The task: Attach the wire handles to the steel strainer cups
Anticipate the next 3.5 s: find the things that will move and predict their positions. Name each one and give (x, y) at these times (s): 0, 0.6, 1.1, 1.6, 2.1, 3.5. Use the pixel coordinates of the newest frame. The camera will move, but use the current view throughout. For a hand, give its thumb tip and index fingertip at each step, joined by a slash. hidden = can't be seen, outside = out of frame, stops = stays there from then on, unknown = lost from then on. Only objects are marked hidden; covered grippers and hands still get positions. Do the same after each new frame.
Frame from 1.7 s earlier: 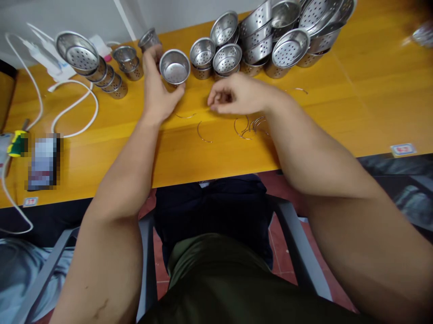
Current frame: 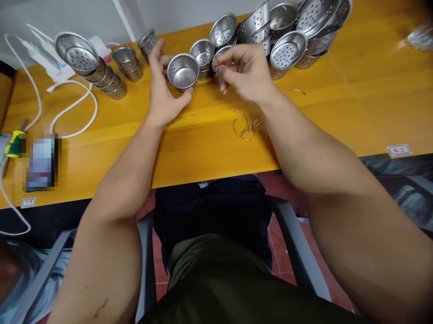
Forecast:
perforated steel strainer cup: (183, 72) (195, 85) (200, 88) (203, 92) (196, 95) (190, 85)
curved wire handle: (217, 79) (209, 71) (209, 74) (207, 79) (206, 89) (194, 81)
left hand: (190, 91)/(164, 43) (195, 112)/(195, 68) (209, 110)/(203, 77) (214, 116)/(204, 80) (205, 98)/(200, 92) (201, 102)/(189, 74)
right hand: (209, 73)/(214, 70) (203, 75)/(203, 68) (206, 81)/(208, 81) (212, 84)/(202, 75) (198, 89)/(204, 90) (201, 95)/(201, 80)

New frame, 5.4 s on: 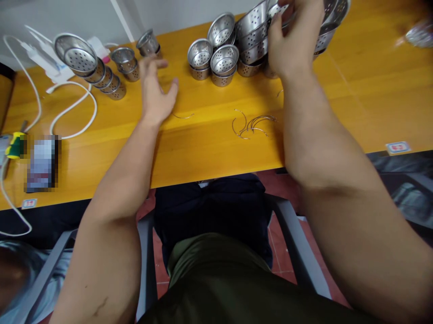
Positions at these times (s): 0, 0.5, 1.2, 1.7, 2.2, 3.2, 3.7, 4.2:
perforated steel strainer cup: (76, 55) (80, 51) (162, 45) (215, 64) (214, 94) stops
perforated steel strainer cup: hidden (86, 63) (162, 67) (189, 77) (179, 74) (166, 69) (171, 66) (173, 67)
curved wire handle: (181, 117) (181, 117) (181, 117) (181, 117) (181, 117) (189, 121) (189, 126) (194, 135)
left hand: (181, 76)/(161, 63) (190, 53)/(160, 7) (198, 86)/(170, 30) (190, 106)/(181, 48) (184, 95)/(166, 48) (181, 87)/(150, 46) (184, 93)/(153, 39) (173, 101)/(156, 45)
right hand: (276, 23)/(270, 9) (277, 25)/(271, 12) (244, 40)/(240, 21) (207, 85)/(208, 55) (213, 109)/(206, 87) (206, 126)/(205, 130) (205, 132)/(202, 131) (203, 136)/(200, 136)

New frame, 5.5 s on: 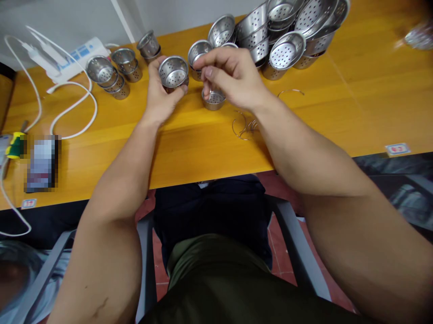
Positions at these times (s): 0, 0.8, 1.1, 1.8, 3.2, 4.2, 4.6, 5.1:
perforated steel strainer cup: (173, 74) (184, 78) (184, 78) (194, 87) (193, 89) (190, 87) (186, 81) (192, 65)
curved wire handle: (205, 83) (211, 68) (221, 65) (205, 75) (201, 88) (196, 88) (196, 81) (200, 71)
left hand: (179, 98)/(164, 60) (193, 101)/(178, 67) (192, 101)/(181, 68) (211, 102)/(193, 81) (206, 109)/(194, 89) (205, 107)/(196, 88) (195, 102)/(186, 75) (194, 100)/(181, 67)
right hand: (194, 77)/(196, 73) (205, 70)/(205, 69) (215, 67)/(214, 63) (202, 77)/(204, 76) (195, 95)/(205, 88) (189, 97)/(194, 88) (190, 89)/(192, 78) (203, 83)/(201, 78)

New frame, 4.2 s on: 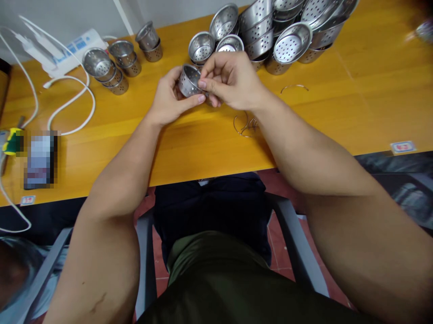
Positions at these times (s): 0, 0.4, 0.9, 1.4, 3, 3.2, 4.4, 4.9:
perforated steel strainer cup: (213, 97) (213, 97) (213, 97) (213, 97) (199, 89) (200, 85) (197, 78) (203, 84)
perforated steel strainer cup: (190, 81) (186, 75) (192, 57) (240, 16) (230, 41) stops
curved wire handle: (197, 82) (197, 75) (201, 65) hidden hidden hidden hidden hidden
left hand: (205, 102)/(196, 82) (196, 97)/(186, 69) (194, 95)/(181, 61) (207, 119)/(208, 103) (206, 109)/(192, 95) (206, 105)/(190, 70) (192, 104)/(188, 63) (198, 110)/(196, 74)
right hand: (189, 92)/(194, 82) (190, 83)/(192, 72) (204, 78)/(201, 72) (246, 43)/(238, 30) (241, 114)/(240, 107) unknown

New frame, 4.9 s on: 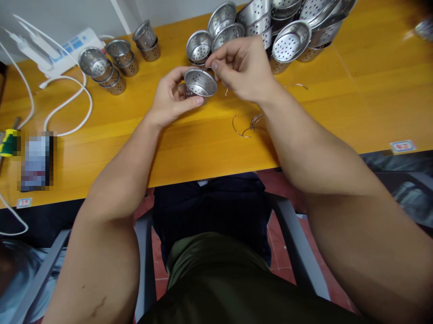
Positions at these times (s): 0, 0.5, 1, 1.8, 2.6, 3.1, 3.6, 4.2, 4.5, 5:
perforated steel strainer cup: (200, 84) (203, 87) (203, 87) (201, 89) (198, 90) (196, 88) (195, 87) (191, 82) (186, 77) (190, 82)
curved wire handle: (220, 77) (210, 76) (209, 77) (208, 80) (204, 89) (204, 87) (203, 85) (201, 81) (190, 73) (194, 80)
left hand: (196, 110)/(194, 73) (202, 114)/(197, 78) (203, 113)/(197, 79) (207, 120)/(201, 74) (205, 106)/(200, 93) (206, 107)/(200, 88) (204, 107)/(199, 86) (201, 99)/(194, 81) (194, 93)/(187, 74) (198, 95)/(191, 79)
right hand: (200, 70)/(205, 69) (194, 80)/(200, 73) (201, 74)/(204, 73) (198, 75)/(202, 72) (201, 96)/(206, 89) (199, 92)/(210, 86) (198, 93)/(209, 87) (199, 83)/(203, 76) (198, 92)/(199, 62) (196, 104)/(195, 91)

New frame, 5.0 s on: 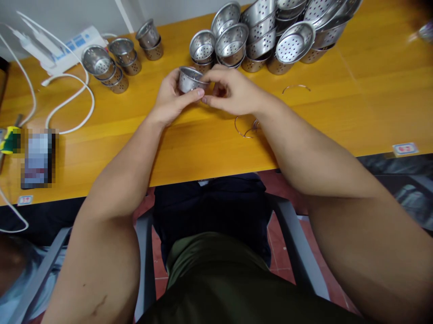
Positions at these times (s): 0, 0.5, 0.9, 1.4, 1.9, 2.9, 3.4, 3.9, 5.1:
perforated steel strainer cup: (194, 81) (230, 16) (231, 27) stops
perforated steel strainer cup: (96, 60) (96, 60) (96, 60) (96, 60) (96, 60) (96, 60) (115, 49) (135, 38) (199, 71)
curved wire handle: (198, 79) (234, 14) hidden hidden hidden hidden hidden hidden hidden
curved wire handle: hidden hidden hidden hidden (267, 116) (212, 96) (209, 80) (217, 68) (223, 68)
left hand: (201, 95)/(194, 79) (195, 88)/(189, 68) (196, 90)/(190, 71) (193, 99)/(192, 76) (195, 101)/(195, 78) (197, 94)/(191, 72) unknown
right hand: (199, 103)/(198, 91) (206, 79)/(210, 67) (237, 53)/(232, 38) (231, 59)/(229, 51) (252, 68)/(256, 65) (217, 98)/(222, 96) (208, 100)/(221, 90) (210, 84)/(213, 77) (214, 77)/(220, 80)

